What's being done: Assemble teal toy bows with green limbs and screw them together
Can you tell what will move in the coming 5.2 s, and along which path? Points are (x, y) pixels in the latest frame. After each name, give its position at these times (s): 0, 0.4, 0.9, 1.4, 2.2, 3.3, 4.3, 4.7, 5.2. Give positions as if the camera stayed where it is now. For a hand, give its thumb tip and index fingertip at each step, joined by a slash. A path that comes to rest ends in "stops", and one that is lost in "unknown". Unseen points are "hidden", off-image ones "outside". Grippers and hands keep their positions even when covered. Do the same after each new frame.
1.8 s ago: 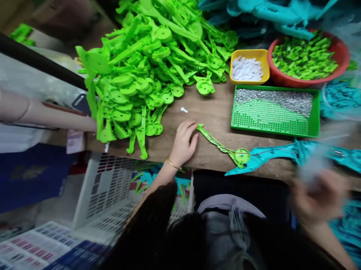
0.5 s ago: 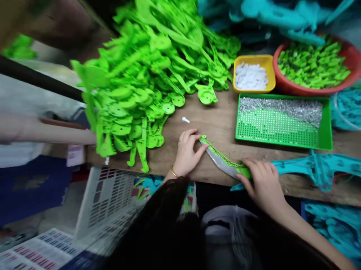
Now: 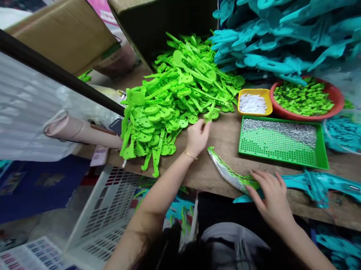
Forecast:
clear plastic blade insert: (227, 175) (227, 175) (227, 175) (227, 175) (227, 175) (227, 175) (231, 169) (226, 170) (219, 170)
green limb cover half: (213, 111) (203, 139) (220, 145) (229, 166) (228, 169) (230, 170) (225, 168) (221, 168) (219, 168)
left hand: (211, 122)/(210, 127) (202, 158)/(205, 160) (221, 173)/(225, 170) (205, 151)/(206, 145) (211, 152)/(210, 144) (213, 154)/(210, 152) (222, 167)/(216, 164) (223, 173)/(215, 166) (209, 157)/(207, 159)
right hand: (248, 185)/(249, 174) (222, 168)/(219, 159) (218, 164)/(217, 155) (244, 183)/(243, 172) (242, 188)/(240, 174) (245, 190)/(241, 176) (231, 180)/(237, 184) (225, 179)/(232, 182) (222, 178)/(231, 183)

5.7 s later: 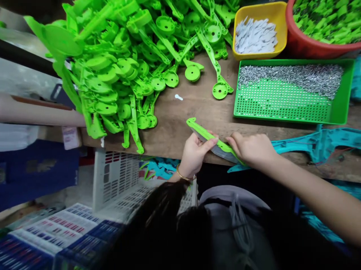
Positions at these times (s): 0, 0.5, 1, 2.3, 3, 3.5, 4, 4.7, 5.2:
teal bow body half: (322, 143) (322, 143) (322, 143) (322, 143) (285, 149) (276, 155) (304, 165) (336, 161) outside
clear plastic blade insert: (220, 152) (218, 144) (219, 141) (203, 134) stops
green limb cover half: (217, 143) (218, 138) (220, 134) (215, 129) stops
left hand: (213, 134)/(208, 131) (230, 143)/(223, 141) (257, 172)/(249, 166) unknown
right hand: (228, 139)/(237, 141) (232, 134)/(237, 135) (229, 130)/(232, 131) (347, 165)/(328, 156) outside unknown

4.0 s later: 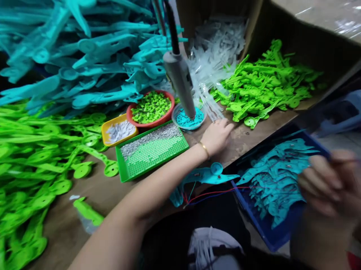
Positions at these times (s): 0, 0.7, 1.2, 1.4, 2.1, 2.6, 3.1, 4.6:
teal bow body half: (182, 187) (184, 176) (190, 170) (183, 166) (175, 173) (170, 177) (167, 183) (167, 183)
green limb half with round hub: hidden (235, 105) (264, 132) (263, 132) (225, 150) (222, 150) (221, 148) (224, 143)
left hand: (227, 133)/(231, 128) (234, 108)/(235, 102) (273, 125)/(286, 113) (241, 163)/(244, 136) (218, 173)/(217, 155) (217, 172)/(217, 158) (231, 171)/(234, 163) (222, 151)/(222, 151)
right hand: (335, 162)/(302, 146) (232, 163)/(229, 163) (236, 164)/(232, 161) (239, 145)/(237, 142) (231, 169)/(229, 169) (230, 171)/(229, 170) (236, 182)/(235, 183) (225, 139)/(227, 140)

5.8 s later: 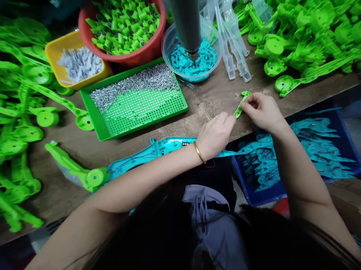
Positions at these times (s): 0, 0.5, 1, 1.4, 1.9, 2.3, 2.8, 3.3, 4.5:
green limb half with round hub: (237, 113) (236, 115) (236, 114) (238, 113) (236, 115) (236, 115) (231, 124) stops
left hand: (231, 124)/(231, 124) (225, 126)/(230, 125) (224, 127)/(229, 128) (230, 127)/(233, 123) (229, 127)/(229, 130) (229, 127)/(230, 129) (221, 128)/(224, 123) (230, 128)/(230, 130) (225, 136)/(224, 134)
right hand: (242, 105)/(244, 108) (242, 111)/(239, 113) (247, 118)/(239, 109) (241, 110)/(241, 112) (242, 110)/(240, 112) (245, 119)/(240, 111) (235, 126)/(233, 123) (236, 129)/(234, 125) (231, 132)/(230, 131)

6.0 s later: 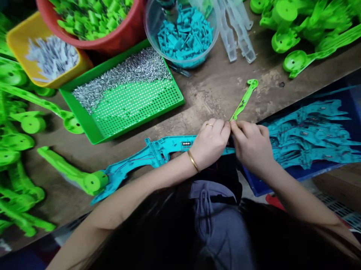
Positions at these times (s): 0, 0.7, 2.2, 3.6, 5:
teal bow body half: (157, 151) (157, 151) (157, 151) (146, 153) (135, 145)
green limb half with round hub: (236, 113) (236, 114) (238, 112) (237, 113) (225, 111)
left hand: (227, 132)/(228, 126) (225, 132)/(228, 124) (224, 135)/(220, 135) (186, 140)/(198, 140) (180, 135)/(186, 136)
right hand: (236, 136)/(230, 123) (236, 130)/(231, 126) (231, 132)/(224, 126) (212, 141)/(211, 139) (189, 151)/(189, 135)

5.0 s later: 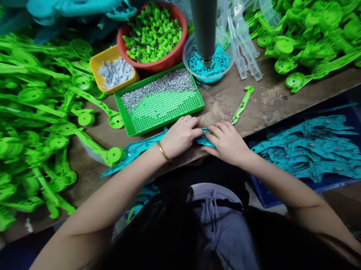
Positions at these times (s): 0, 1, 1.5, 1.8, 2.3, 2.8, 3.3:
clear plastic blade insert: hidden (291, 53) (263, 110) (246, 116) (239, 119) (240, 118) (240, 123)
left hand: (199, 133)/(202, 135) (211, 141)/(211, 130) (231, 146)/(222, 132) (234, 154)/(223, 133) (234, 153)/(226, 130) (230, 151)/(231, 133) (230, 151)/(230, 133)
right hand: (204, 148)/(205, 134) (281, 83)/(292, 72) (256, 119)/(256, 119) (240, 124)/(242, 123) (232, 124)/(242, 129) (250, 86)/(251, 85) (265, 71)/(273, 64)

